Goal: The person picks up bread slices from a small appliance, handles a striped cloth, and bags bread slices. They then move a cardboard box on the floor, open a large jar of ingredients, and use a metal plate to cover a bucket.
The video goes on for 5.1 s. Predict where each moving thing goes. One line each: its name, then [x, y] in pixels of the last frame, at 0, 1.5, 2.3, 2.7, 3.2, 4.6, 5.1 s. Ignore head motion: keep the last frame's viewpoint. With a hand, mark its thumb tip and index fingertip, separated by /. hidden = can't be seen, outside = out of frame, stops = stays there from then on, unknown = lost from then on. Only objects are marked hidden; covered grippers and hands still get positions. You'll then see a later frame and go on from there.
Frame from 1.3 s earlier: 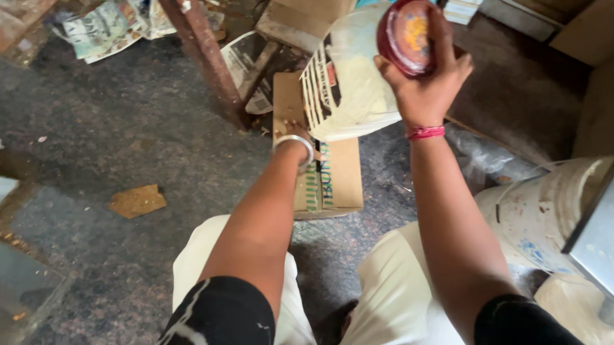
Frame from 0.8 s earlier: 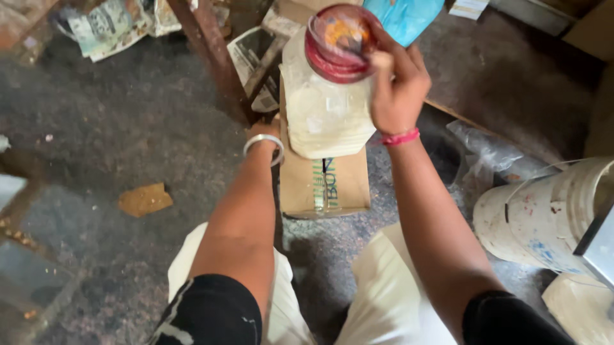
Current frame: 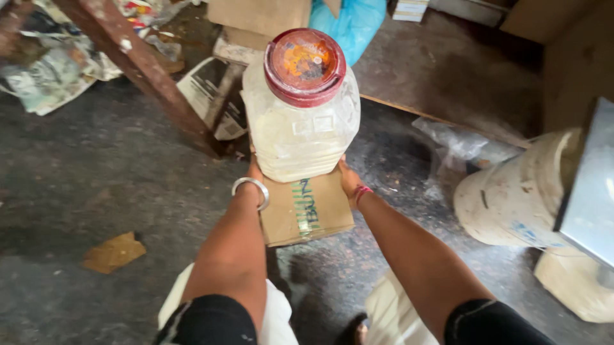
large plastic jar with red lid: [302, 113] [468, 39] [444, 24] [431, 16] stops
cardboard box with green-printed tape: [303, 184] [407, 111] [424, 125] [430, 91] [417, 66] [420, 62] [420, 62]
rectangular metal plate: [591, 187] [591, 187] [591, 187] [591, 187] [591, 187] outside outside
left hand: [253, 148]/[273, 153] [384, 64]/[372, 66] [404, 163]/[427, 112] [411, 135]/[427, 91] [424, 117]/[412, 53] [447, 104]/[418, 40] [441, 105]/[419, 43]
right hand: [342, 156]/[323, 167] [483, 91]/[452, 84] unknown

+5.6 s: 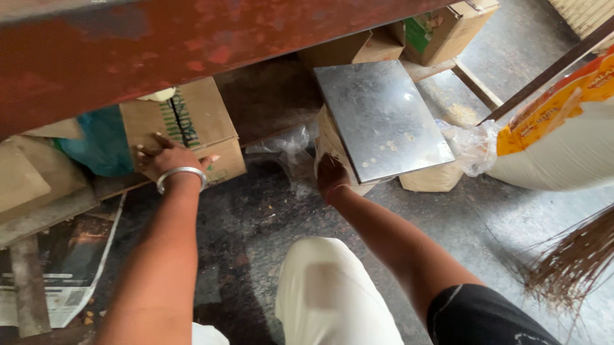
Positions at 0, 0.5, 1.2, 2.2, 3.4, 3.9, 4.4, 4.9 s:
rectangular metal plate: [382, 119] [382, 119] [382, 119] [381, 119] [382, 119] [394, 128] [394, 143] [381, 208]
white plastic bucket: [333, 146] [338, 156] [333, 154] [338, 161] [338, 161] [338, 161] [328, 175] [320, 257]
left hand: [216, 159]/[154, 133] [217, 158]/[154, 130] [213, 160]/[152, 131] [210, 161]/[153, 135] [210, 165]/[159, 136] [255, 157]/[218, 137] [324, 167]/[338, 186] [312, 273]/[342, 300]
right hand: [320, 181]/[317, 163] [329, 205]/[326, 175] [337, 206]/[336, 181] [417, 174]/[400, 169] [397, 177]/[406, 168] [383, 157]/[378, 156] [401, 171]/[400, 171] [427, 272]/[428, 280]

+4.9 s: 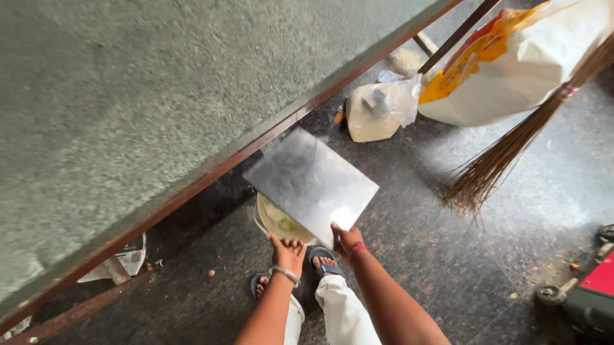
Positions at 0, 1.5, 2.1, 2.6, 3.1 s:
rectangular metal plate: [311, 186] [424, 41] [397, 16] stops
white plastic bucket: [281, 217] [298, 228] [298, 226] [300, 224] [327, 258]
left hand: [269, 235]/[286, 246] [252, 246]/[290, 252] [259, 258]/[288, 252] [239, 280]/[260, 281] [288, 306]/[277, 296]
right hand: [332, 224]/[335, 227] [492, 135]/[487, 119] [311, 248]/[313, 245] [283, 266]/[294, 261] [339, 300]/[357, 304]

